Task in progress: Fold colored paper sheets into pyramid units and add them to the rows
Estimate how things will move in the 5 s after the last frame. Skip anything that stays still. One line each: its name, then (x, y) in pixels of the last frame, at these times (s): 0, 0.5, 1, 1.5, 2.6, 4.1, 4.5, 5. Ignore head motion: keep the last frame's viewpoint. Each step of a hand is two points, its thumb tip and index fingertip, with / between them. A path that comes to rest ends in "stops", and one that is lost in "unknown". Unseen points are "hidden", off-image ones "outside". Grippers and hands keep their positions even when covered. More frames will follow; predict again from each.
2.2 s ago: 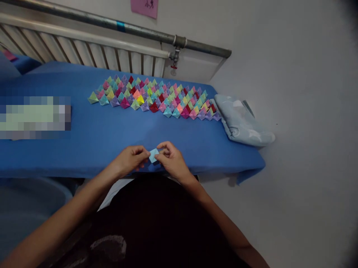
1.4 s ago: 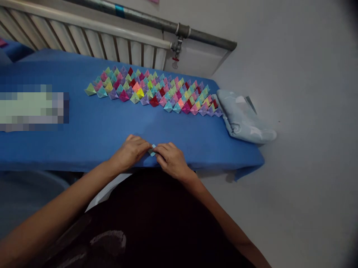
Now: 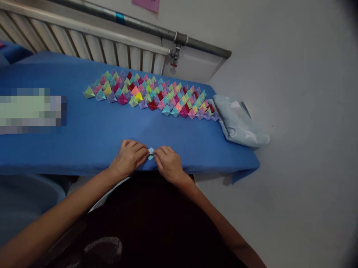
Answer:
left hand: (148, 153)/(148, 155) (149, 149)/(146, 153) (150, 147)/(145, 151) (149, 147)/(144, 151) (140, 158)/(148, 153) (144, 153)/(146, 153) (151, 148)/(145, 146) (149, 149)/(150, 150)
right hand: (154, 154)/(152, 155) (154, 151)/(154, 154) (155, 149)/(156, 153) (153, 148)/(157, 153) (150, 149)/(154, 151) (163, 149)/(164, 150) (151, 151)/(154, 152) (157, 152)/(155, 153)

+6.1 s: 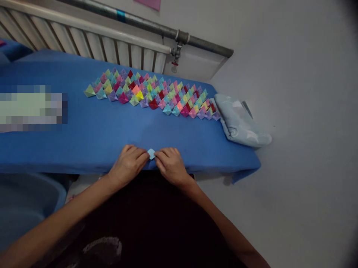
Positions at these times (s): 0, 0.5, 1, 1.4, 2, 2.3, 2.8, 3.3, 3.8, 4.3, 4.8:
left hand: (148, 157)/(149, 158) (148, 152)/(145, 157) (147, 149)/(145, 153) (147, 149)/(144, 154) (148, 151)/(151, 154) (146, 151)/(151, 155) (145, 151)/(148, 154) (144, 155)/(144, 155) (145, 154)/(145, 157) (142, 163)/(147, 157) (141, 162)/(147, 156)
right hand: (156, 157)/(153, 156) (156, 152)/(155, 155) (156, 150)/(156, 154) (154, 149)/(156, 154) (155, 149)/(158, 152) (158, 152)/(158, 152) (154, 148)/(152, 150) (151, 152)/(152, 151) stops

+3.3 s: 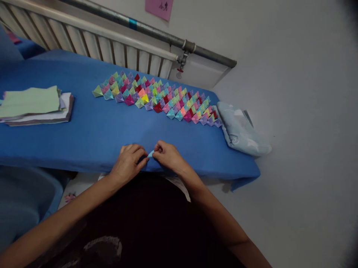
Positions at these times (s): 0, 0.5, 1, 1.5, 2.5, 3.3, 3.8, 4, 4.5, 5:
left hand: (147, 156)/(147, 156) (149, 156)/(148, 158) (145, 164)/(150, 158) (145, 163)/(150, 158) (151, 152)/(150, 156) (151, 150)/(150, 150) (153, 149)/(151, 145) (149, 147)/(151, 144) (150, 150)/(153, 146) (151, 146)/(153, 147)
right hand: (155, 154)/(155, 153) (154, 154)/(156, 152) (155, 155)/(156, 153) (156, 155)/(158, 154) (159, 154)/(157, 157) (162, 151)/(161, 155) (162, 152)/(160, 155) (162, 152)/(160, 155) (157, 151)/(151, 152) (158, 146)/(154, 148)

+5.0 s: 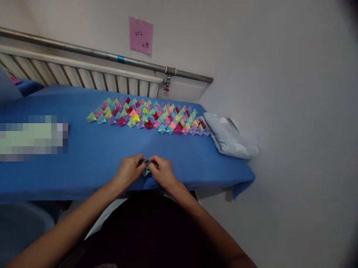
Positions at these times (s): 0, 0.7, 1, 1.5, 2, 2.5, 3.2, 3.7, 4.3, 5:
left hand: (143, 163)/(146, 164) (145, 163)/(144, 168) (144, 164)/(146, 164) (142, 162)/(142, 157) (144, 163)/(146, 159) (147, 168)/(151, 167) (146, 165)/(148, 166) (145, 164)/(147, 165) (147, 161)/(147, 163) (149, 159)/(149, 161)
right hand: (150, 163)/(147, 165) (151, 163)/(150, 169) (149, 165)/(149, 169) (154, 166)/(152, 164) (156, 165)/(155, 164) (155, 166)/(154, 164) (153, 165)/(148, 167) (152, 166)/(148, 170) (154, 161)/(154, 161) (155, 158)/(155, 160)

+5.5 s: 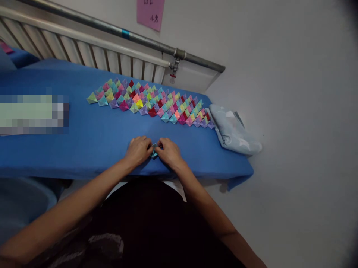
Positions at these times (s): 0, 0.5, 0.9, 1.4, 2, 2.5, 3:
left hand: (151, 147)/(150, 149) (143, 149)/(149, 146) (139, 154)/(148, 151) (144, 154)/(152, 153) (144, 156)/(149, 157) (144, 159)/(151, 154) (150, 158)/(151, 156)
right hand: (156, 147)/(156, 148) (158, 149)/(157, 146) (163, 156)/(157, 153) (161, 155)/(151, 153) (159, 155)/(152, 157) (159, 158)/(154, 153) (154, 158)/(153, 157)

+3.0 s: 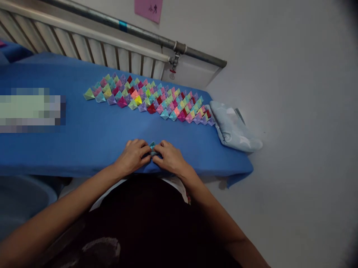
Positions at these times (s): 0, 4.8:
left hand: (150, 156)/(151, 154) (148, 148)/(150, 137)
right hand: (153, 157)/(153, 155) (178, 137)/(173, 136)

